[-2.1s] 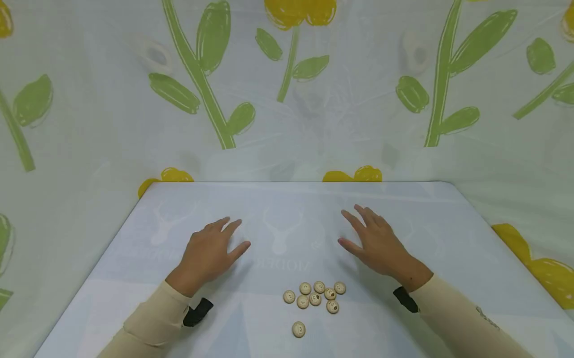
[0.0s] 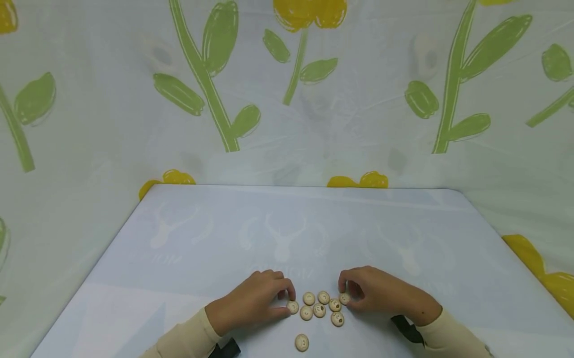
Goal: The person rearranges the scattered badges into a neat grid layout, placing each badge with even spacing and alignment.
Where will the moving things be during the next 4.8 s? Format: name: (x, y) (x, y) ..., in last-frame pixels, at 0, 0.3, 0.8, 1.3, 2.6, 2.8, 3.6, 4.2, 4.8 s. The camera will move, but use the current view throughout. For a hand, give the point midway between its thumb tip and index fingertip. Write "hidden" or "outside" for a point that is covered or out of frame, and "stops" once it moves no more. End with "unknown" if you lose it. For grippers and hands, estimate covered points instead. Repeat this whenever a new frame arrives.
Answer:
round wooden badge: (344, 298) (343, 297) (335, 283) (328, 272) (318, 263) stops
right hand: (342, 302) (342, 301) (334, 287) (326, 276) (316, 267) (316, 267) (318, 268) (321, 273) (324, 277)

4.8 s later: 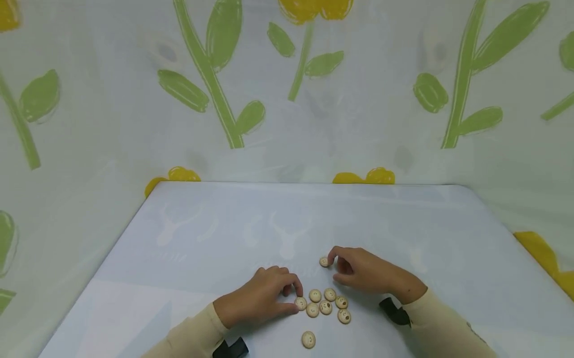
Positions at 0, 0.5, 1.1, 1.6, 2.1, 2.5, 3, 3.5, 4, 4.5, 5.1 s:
round wooden badge: (329, 294) (329, 294) (329, 294) (330, 294) (330, 294) (329, 293) (329, 294) (329, 293) (330, 291) (330, 287) (331, 283)
right hand: (330, 275) (331, 282) (330, 294) (331, 298) (329, 298) (328, 297) (327, 297) (327, 296) (327, 294) (328, 291) (327, 287)

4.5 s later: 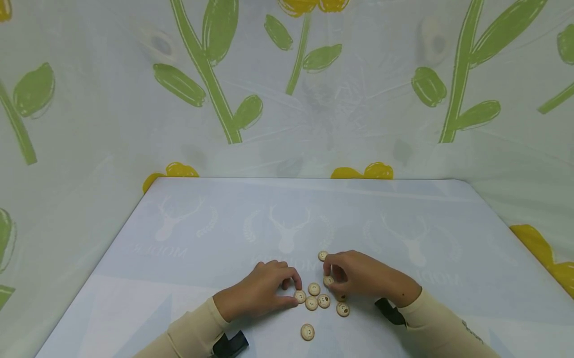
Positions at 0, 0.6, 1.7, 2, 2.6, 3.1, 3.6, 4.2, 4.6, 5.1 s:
round wooden badge: (328, 281) (330, 277) (332, 267) (333, 264) (334, 260) stops
right hand: (326, 285) (326, 282) (330, 271) (331, 268) (333, 264) (334, 261) stops

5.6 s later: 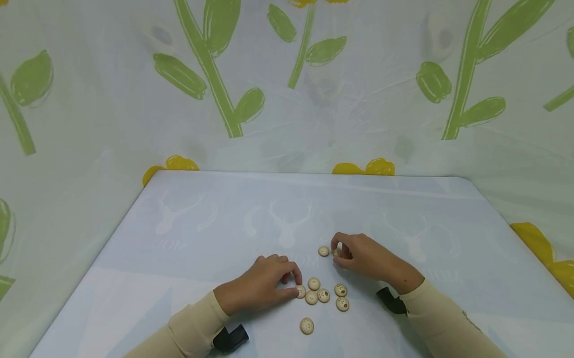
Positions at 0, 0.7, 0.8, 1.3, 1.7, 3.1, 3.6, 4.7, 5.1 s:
round wooden badge: (314, 283) (314, 283) (314, 283) (314, 283) (314, 285) (320, 283) (327, 271) (342, 256) (345, 254)
right hand: (332, 259) (321, 274) (319, 277) (314, 286) (313, 289) (317, 287) (324, 277) (339, 261) (343, 258)

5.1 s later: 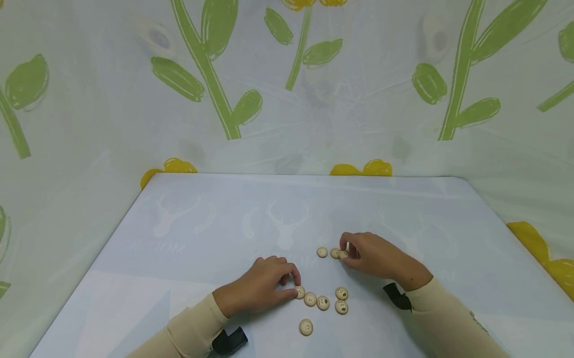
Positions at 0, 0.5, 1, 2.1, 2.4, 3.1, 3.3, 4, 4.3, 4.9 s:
right hand: (341, 259) (345, 257) (346, 256) (347, 257) (347, 257) (346, 256) (344, 258) (331, 275) (328, 284) (322, 299)

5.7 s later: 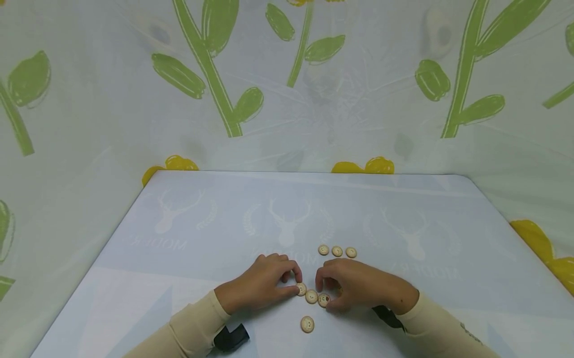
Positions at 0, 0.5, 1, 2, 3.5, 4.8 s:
round wooden badge with dark mark: (324, 300) (323, 299) (323, 299) (324, 299) (324, 277) (324, 270)
right hand: (322, 303) (322, 304) (320, 304) (321, 305) (321, 281) (321, 275)

